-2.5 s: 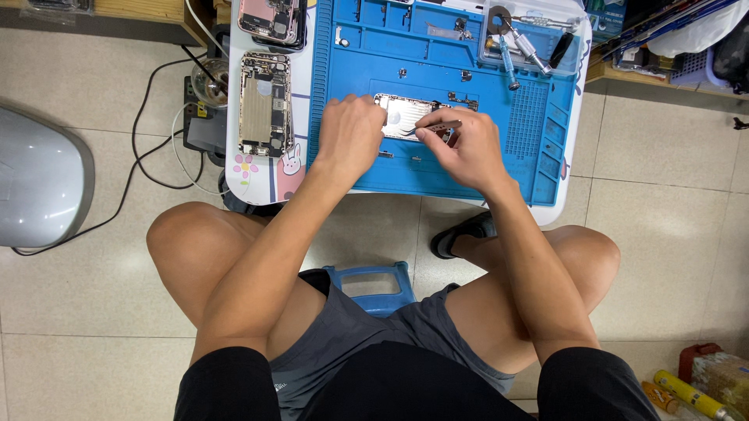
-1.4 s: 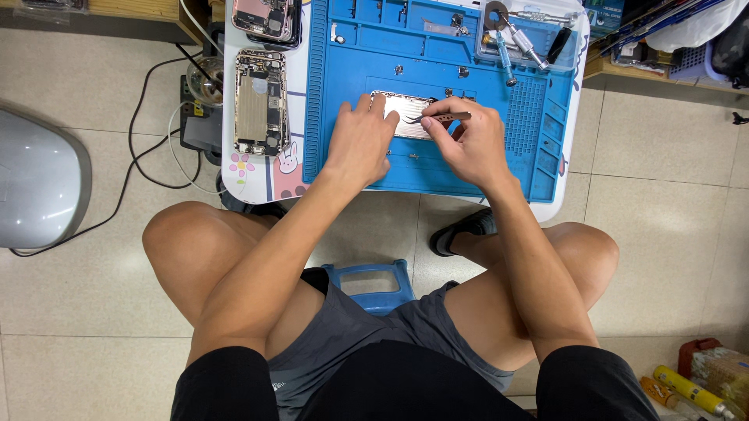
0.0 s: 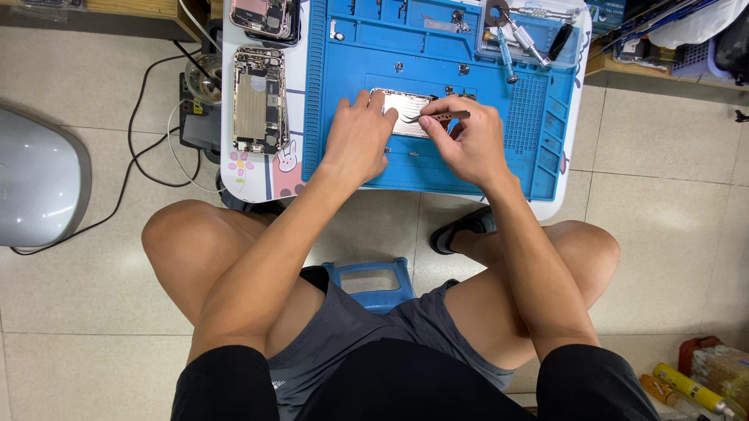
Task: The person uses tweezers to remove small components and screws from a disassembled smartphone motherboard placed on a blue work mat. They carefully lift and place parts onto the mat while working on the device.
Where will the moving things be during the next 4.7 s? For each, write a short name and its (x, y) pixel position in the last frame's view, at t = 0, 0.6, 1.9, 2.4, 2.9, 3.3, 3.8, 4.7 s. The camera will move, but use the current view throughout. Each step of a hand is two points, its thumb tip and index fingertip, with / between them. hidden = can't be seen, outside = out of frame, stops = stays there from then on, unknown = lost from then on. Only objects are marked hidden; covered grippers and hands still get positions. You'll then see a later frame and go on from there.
curved metal tweezers: (442, 116) (446, 114) hidden (529, 92) stops
light blue precision screwdriver: (504, 54) (504, 54) (504, 54) (504, 54) (507, 50) (505, 55) (537, 76) (477, 114)
left hand: (379, 153)/(390, 118) (377, 153)/(387, 120) (429, 144)/(438, 119) (427, 138)/(437, 123) (425, 143)/(439, 124) stops
right hand: (424, 116)/(420, 113) (428, 112)/(425, 109) (523, 100)/(513, 95) (507, 130)/(501, 114) (523, 81)/(529, 82) (504, 69)/(510, 45) (531, 71)/(534, 69) (473, 104)/(476, 110)

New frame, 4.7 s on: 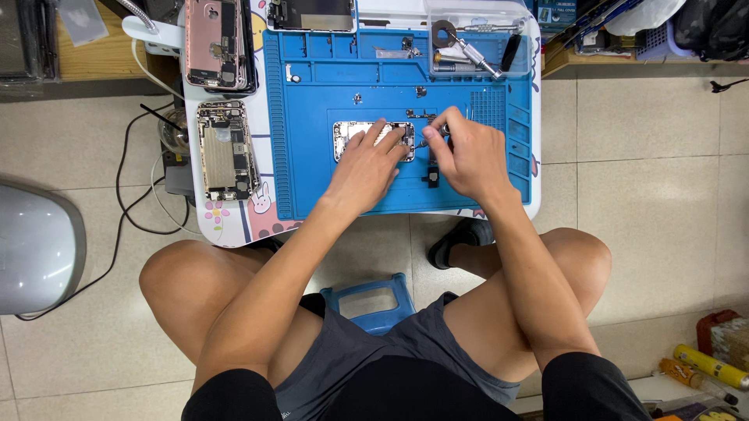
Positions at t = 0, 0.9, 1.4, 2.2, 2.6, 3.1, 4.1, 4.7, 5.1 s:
light blue precision screwdriver: (438, 134) (433, 143) (423, 146) (430, 134) (428, 135) (422, 141) (438, 142) (422, 141) (429, 136)
right hand: (429, 128)/(435, 132) (424, 138)/(427, 136) (424, 145)/(415, 133) (423, 132)/(420, 120) (423, 135)/(424, 128) (425, 142)/(419, 139) (427, 143)/(431, 136) (421, 142)/(415, 139) (422, 135)/(424, 131)

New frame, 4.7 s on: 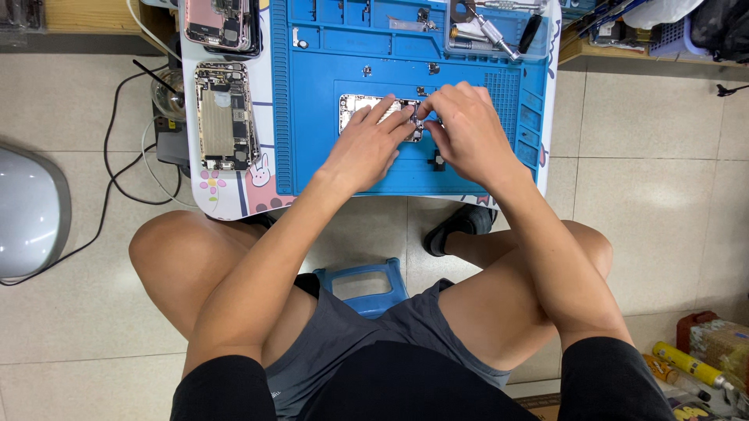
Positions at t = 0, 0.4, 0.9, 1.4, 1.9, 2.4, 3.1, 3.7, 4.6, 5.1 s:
light blue precision screwdriver: (431, 122) (439, 117) (441, 121) (439, 124) (442, 122) (430, 124) (482, 74) (478, 40) (466, 51) (466, 51)
silver precision screwdriver: (491, 34) (491, 34) (491, 34) (491, 34) (491, 34) (491, 34) (491, 34) (491, 34) (490, 35) (512, 37)
right hand: (431, 122)/(424, 118) (433, 115)/(435, 110) (434, 116)/(435, 110) (433, 128)/(436, 116) (434, 119)/(434, 112) (432, 123)/(429, 122) (485, 72)/(483, 68) (472, 41)/(478, 26) (502, 47)/(501, 32) (516, 35)/(514, 32)

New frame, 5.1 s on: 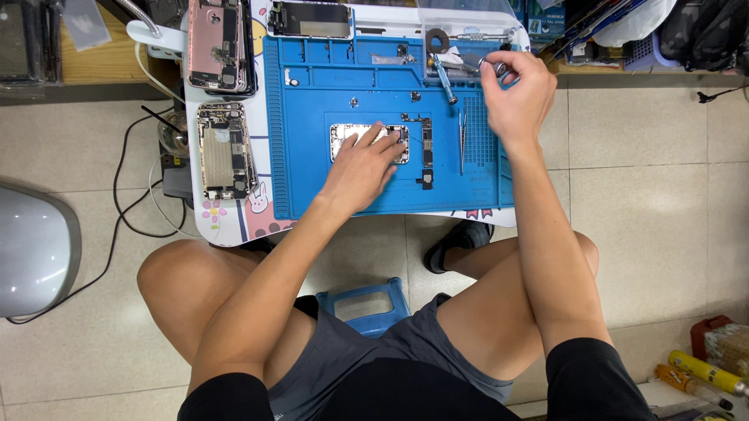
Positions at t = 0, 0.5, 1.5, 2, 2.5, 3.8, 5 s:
silver precision screwdriver: (482, 66) (455, 131) (422, 144) (417, 144) (412, 142) (414, 147) (439, 118)
right hand: (486, 64)/(484, 61) (452, 120)/(458, 124) (417, 138)/(424, 138) (424, 127)/(422, 133) (416, 132)/(414, 127) (422, 133)/(414, 125) (445, 107)/(440, 108)

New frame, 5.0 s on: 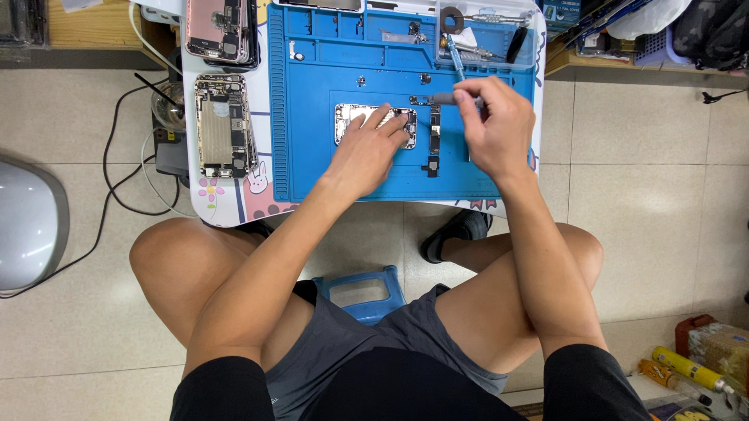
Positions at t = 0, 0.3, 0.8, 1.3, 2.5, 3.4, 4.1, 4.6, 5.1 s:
curved metal tweezers: (472, 121) (472, 121) (472, 121) (472, 121) (485, 131) (441, 139) (438, 140) (449, 138) (448, 139)
silver precision screwdriver: (454, 99) (497, 41) (475, 42) stops
left hand: (385, 154)/(405, 138) (385, 152)/(408, 134) (386, 152)/(408, 135) (386, 153)/(408, 133) (386, 153)/(405, 137) (386, 153)/(404, 134) (387, 155)/(404, 133) (386, 141)/(400, 118) (396, 135)/(399, 133)
right hand: (461, 88)/(455, 89) (506, 45)/(504, 34) (483, 51)/(480, 37) (503, 66)/(498, 68) (471, 130)/(467, 119) (429, 138)/(426, 139) (428, 137)/(424, 138) (431, 131)/(426, 131) (423, 131)/(415, 130)

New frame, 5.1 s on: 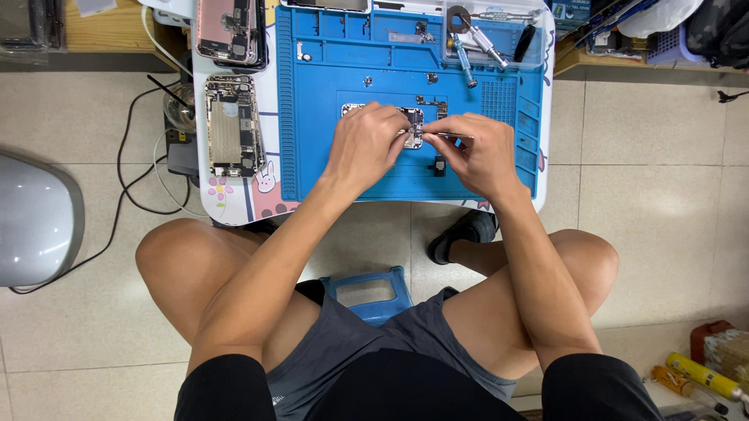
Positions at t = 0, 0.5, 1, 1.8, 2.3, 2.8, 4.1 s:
curved metal tweezers: (451, 136) (446, 135) (477, 113) (444, 132) (441, 130) (442, 128) (432, 127)
left hand: (402, 135)/(404, 133) (396, 130)/(402, 130) (387, 137)/(392, 136) stops
right hand: (428, 130)/(421, 130) (428, 131)/(419, 130) (459, 112)/(453, 110) (428, 132)/(429, 134) (423, 129)/(427, 135) (425, 128)/(430, 133) (417, 129)/(422, 133)

